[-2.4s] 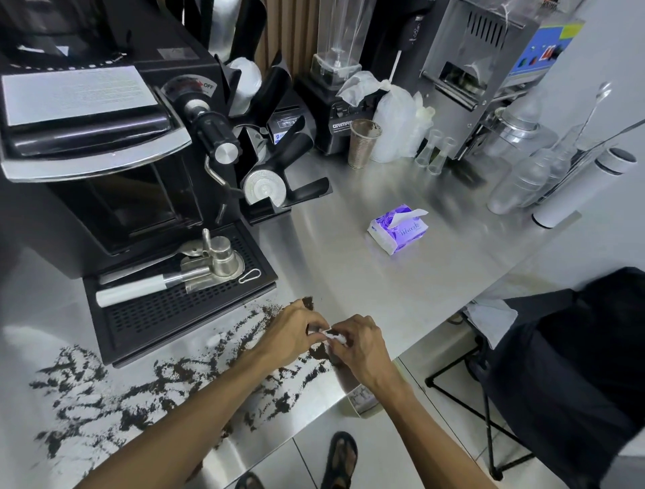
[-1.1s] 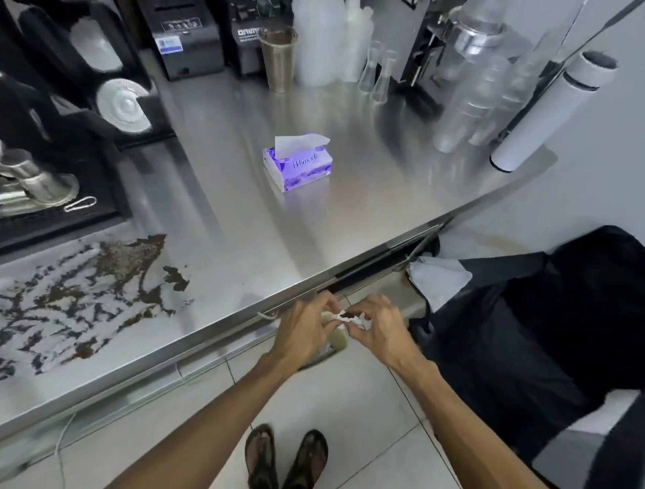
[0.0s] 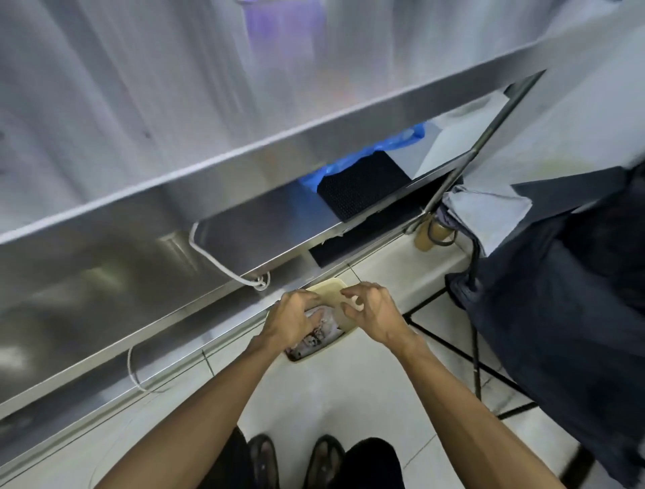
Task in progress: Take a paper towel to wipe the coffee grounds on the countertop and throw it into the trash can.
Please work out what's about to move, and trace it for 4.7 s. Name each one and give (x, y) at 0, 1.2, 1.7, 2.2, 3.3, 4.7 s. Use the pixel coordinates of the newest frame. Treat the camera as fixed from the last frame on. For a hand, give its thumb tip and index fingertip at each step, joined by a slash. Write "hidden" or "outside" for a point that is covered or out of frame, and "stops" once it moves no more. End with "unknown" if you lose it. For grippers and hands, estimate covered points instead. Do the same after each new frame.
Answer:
left hand: (323, 312)/(324, 300) outside outside (93, 8)/outside unknown
right hand: (343, 305)/(342, 294) outside outside outside unknown

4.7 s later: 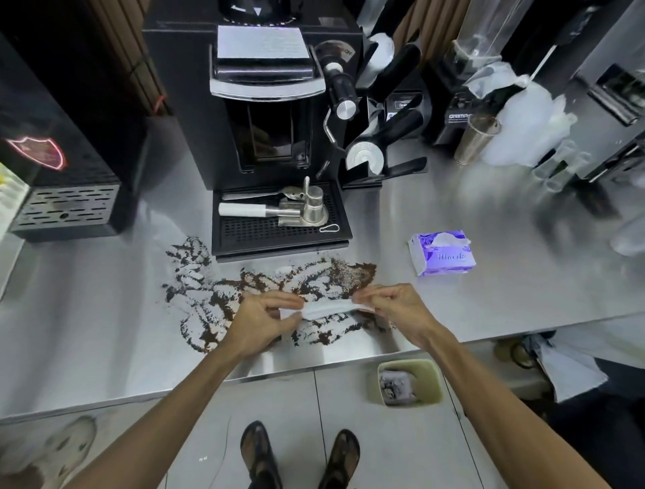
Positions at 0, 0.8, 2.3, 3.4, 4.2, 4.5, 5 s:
white paper towel: (328, 308) (338, 338) (382, 324) (367, 305) (377, 321) stops
left hand: (299, 318)/(303, 309) (319, 349)/(320, 337) (369, 337)/(365, 330) (352, 311)/(346, 313) (366, 335)/(358, 338) (356, 332)/(359, 333) (364, 320)/(354, 322)
right hand: (361, 305)/(357, 303) (369, 342)/(360, 335) (404, 303)/(403, 284) (392, 295)/(379, 268) (395, 313)/(400, 286) (399, 312)/(399, 291) (395, 311)/(397, 292)

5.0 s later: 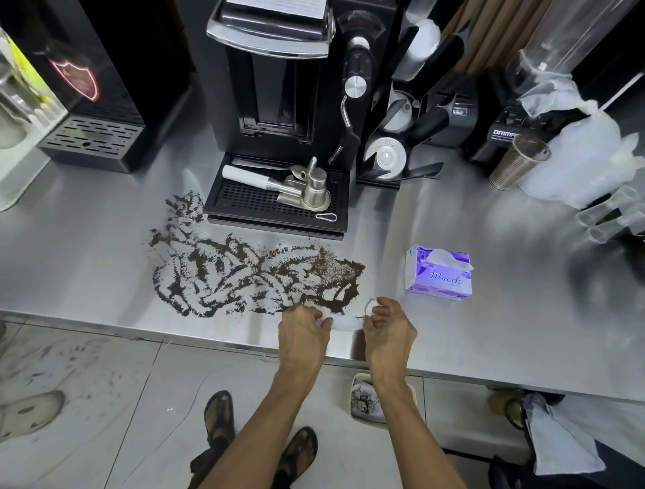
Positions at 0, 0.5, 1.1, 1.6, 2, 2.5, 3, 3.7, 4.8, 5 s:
white paper towel: (347, 322) (340, 304) (339, 291) (342, 288) (342, 289) (339, 289) (340, 289) (336, 286) (430, 357) (472, 404)
left hand: (330, 317)/(321, 316) (320, 302)/(318, 297) (322, 292)/(330, 286) (327, 289)/(338, 287) (332, 288)/(339, 287) (333, 288)/(338, 274) (332, 290)/(337, 281) (335, 293)/(339, 283) (424, 351)/(429, 340) (462, 398)/(469, 389)
right hand: (368, 318)/(376, 299) (364, 301)/(370, 274) (357, 291)/(350, 257) (359, 290)/(343, 262) (335, 303)/(339, 265) (334, 300)/(338, 267) (334, 301)/(342, 267) (331, 297)/(346, 264) (426, 361)/(448, 335) (464, 409)/(489, 384)

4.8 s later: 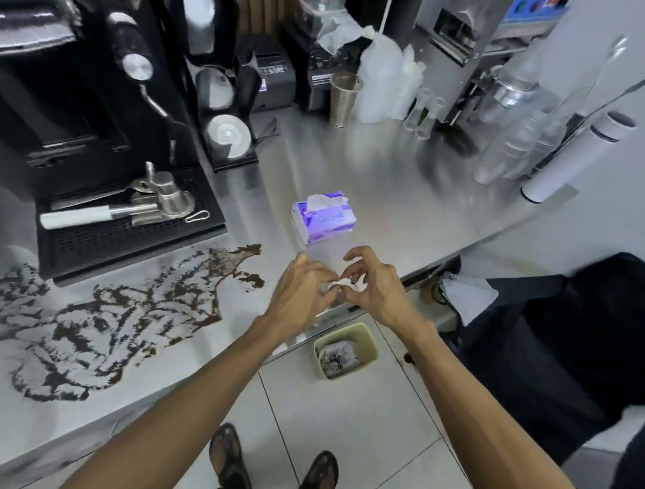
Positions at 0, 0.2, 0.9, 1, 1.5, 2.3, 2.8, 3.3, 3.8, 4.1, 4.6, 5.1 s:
white paper towel: (342, 285) (388, 301) (366, 340) (356, 345) (348, 356) (348, 356) hidden hidden hidden hidden hidden hidden
white paper towel: hidden hidden hidden hidden hidden hidden (318, 202) (316, 147) (282, 195) (243, 205) (198, 214) (119, 238)
left hand: (337, 284)/(337, 273) (381, 301)/(383, 292) (359, 343)/(361, 340) (353, 347)/(353, 346) (348, 351)/(349, 349) (344, 275)/(343, 265) (321, 234)/(302, 192) (335, 214)/(309, 187) (242, 204)/(255, 189) (211, 205)/(217, 197) (169, 217)/(171, 213) (77, 253)/(85, 242)
right hand: (341, 291)/(347, 260) (386, 309)/(392, 279) (361, 344)/(366, 327) (357, 349)/(360, 334) (369, 348)/(370, 344) (367, 257)/(368, 248) (324, 202)/(326, 199) (338, 118)/(340, 119) (321, 173)/(308, 165) (276, 188)/(275, 185) (235, 204)/(235, 199) (159, 223)/(150, 215)

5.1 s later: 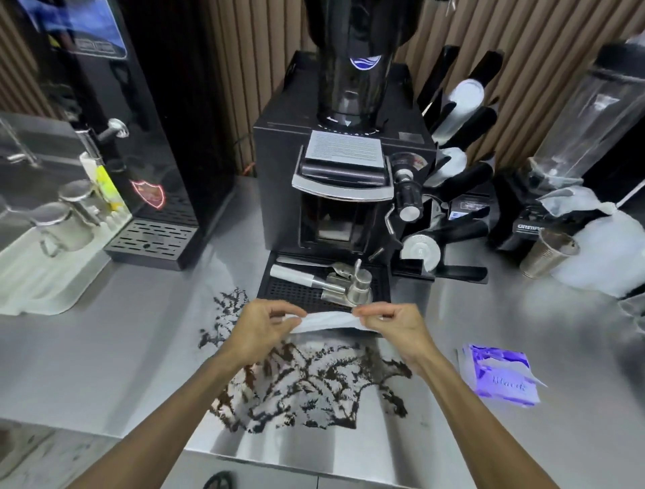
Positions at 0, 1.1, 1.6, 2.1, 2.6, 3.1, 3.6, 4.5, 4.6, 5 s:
white paper towel: (329, 322) (249, 210) (248, 212) (229, 255) (212, 305) (218, 297) (203, 334) (203, 343) (193, 338) (178, 347)
left hand: (298, 320)/(306, 314) (225, 210)/(233, 204) (229, 211)/(235, 209) (212, 256)/(216, 255) (186, 327)/(190, 321) (185, 294)/(191, 289) (171, 340)/(173, 333) (163, 369)/(181, 360) (150, 370)/(166, 359) (165, 369)/(159, 366)
right hand: (360, 323)/(357, 314) (263, 206)/(263, 200) (260, 211)/(259, 206) (239, 250)/(240, 254) (233, 300)/(228, 295) (252, 290)/(246, 289) (232, 316)/(234, 321) (235, 318)/(227, 321) (224, 313)/(217, 315) (211, 322)/(203, 324)

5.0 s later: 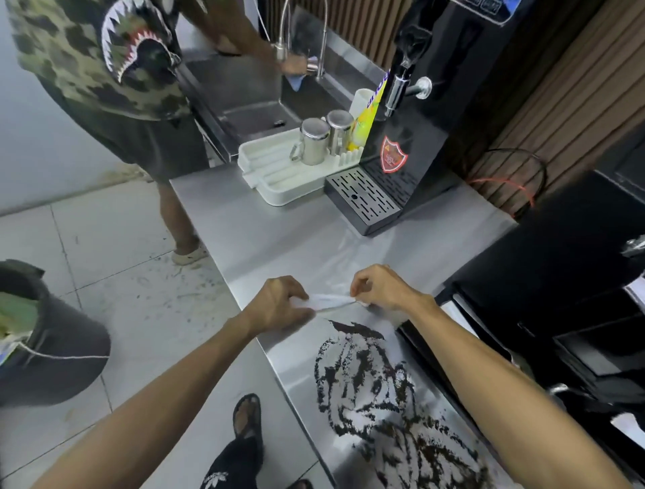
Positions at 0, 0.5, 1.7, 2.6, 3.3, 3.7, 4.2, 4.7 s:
white paper towel: (326, 300) (331, 297) (338, 339) (316, 354) (335, 366) (356, 368) (363, 348) (374, 347)
left hand: (309, 310)/(305, 302) (304, 297)/(306, 297) (308, 347)/(315, 341) (299, 393)/(306, 382) (318, 402)/(321, 394) (332, 394)/(337, 394) (330, 364)/(341, 359) (335, 349)/(352, 347)
right hand: (361, 301)/(355, 299) (363, 299)/(354, 293) (370, 331)/(363, 327) (329, 332)/(323, 328) (351, 339)/(344, 337) (389, 352)/(375, 350) (400, 359)/(394, 360) (397, 364)/(395, 357)

